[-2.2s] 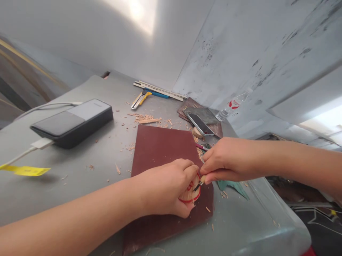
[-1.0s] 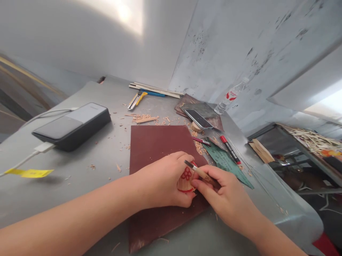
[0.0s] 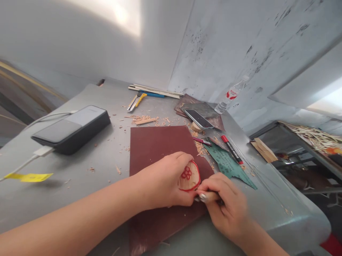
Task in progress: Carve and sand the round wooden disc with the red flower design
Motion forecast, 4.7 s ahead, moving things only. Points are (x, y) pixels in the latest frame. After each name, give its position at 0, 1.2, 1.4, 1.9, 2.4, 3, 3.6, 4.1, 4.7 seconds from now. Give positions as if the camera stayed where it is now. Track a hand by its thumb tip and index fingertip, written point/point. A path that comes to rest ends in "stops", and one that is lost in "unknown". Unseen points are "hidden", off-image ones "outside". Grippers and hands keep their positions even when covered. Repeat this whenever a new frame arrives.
round wooden disc with red flower: (189, 176) (190, 178) (190, 177) (189, 180) (190, 181) (191, 185) stops
wood-handled carving knife: (207, 197) (208, 195) (207, 196) (204, 193) (209, 195) (218, 183) (212, 204) (210, 205) (206, 204)
left hand: (191, 193)/(195, 167) (191, 183)/(193, 175) (190, 183)/(192, 176) (189, 183)/(192, 170) (192, 190)/(197, 164) (198, 202)/(197, 169) (196, 204)/(186, 177) (194, 200)/(184, 183) (194, 195)/(185, 186)
right hand: (204, 190)/(200, 193) (219, 209)/(203, 190) (217, 209)/(201, 189) (210, 204)/(200, 187) (215, 202)/(204, 185) (222, 195)/(208, 181) (226, 215)/(206, 193) (223, 222)/(206, 195) (216, 225)/(202, 196)

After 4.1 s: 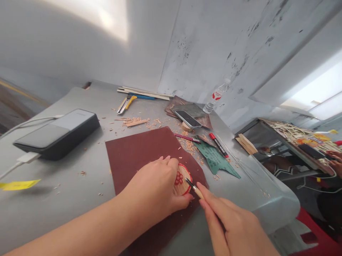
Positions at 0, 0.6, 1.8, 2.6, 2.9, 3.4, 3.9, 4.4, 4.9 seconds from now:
right hand: (210, 205)/(195, 185) (204, 210)/(192, 188) (209, 203)/(195, 184) (205, 199)/(190, 187) (205, 204)/(194, 185) (209, 200)/(192, 185) (207, 199)/(190, 194) (202, 199)/(191, 184) (205, 194)/(192, 180)

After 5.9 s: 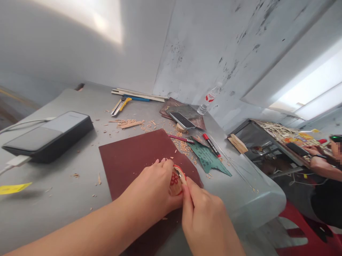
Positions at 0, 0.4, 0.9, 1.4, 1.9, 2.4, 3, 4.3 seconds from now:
wood-handled carving knife: (183, 180) (186, 181) (193, 171) (190, 178) (192, 173) (189, 179) (195, 176) hidden
left hand: (182, 185)/(175, 177) (180, 188)/(175, 177) (185, 183)/(177, 166) (172, 160)/(174, 166) (184, 200)/(172, 168) (169, 197)/(179, 167) (161, 196)/(181, 168) (173, 205)/(177, 177)
right hand: (190, 188)/(180, 178) (192, 188)/(183, 177) (194, 175)/(187, 167) (182, 178)/(178, 170) (189, 177)/(182, 173) (189, 180)/(183, 190) (195, 180)/(184, 181) unknown

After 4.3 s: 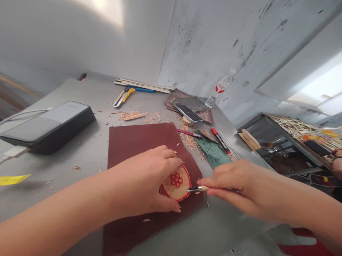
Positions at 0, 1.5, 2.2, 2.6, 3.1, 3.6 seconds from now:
wood-handled carving knife: hidden (206, 188) (203, 188) (200, 188) (201, 194) (202, 197)
left hand: (178, 205)/(183, 175) (177, 205)/(178, 176) (180, 211)/(177, 177) (177, 206)/(183, 166) (171, 207)/(181, 172) (181, 216)/(173, 178)

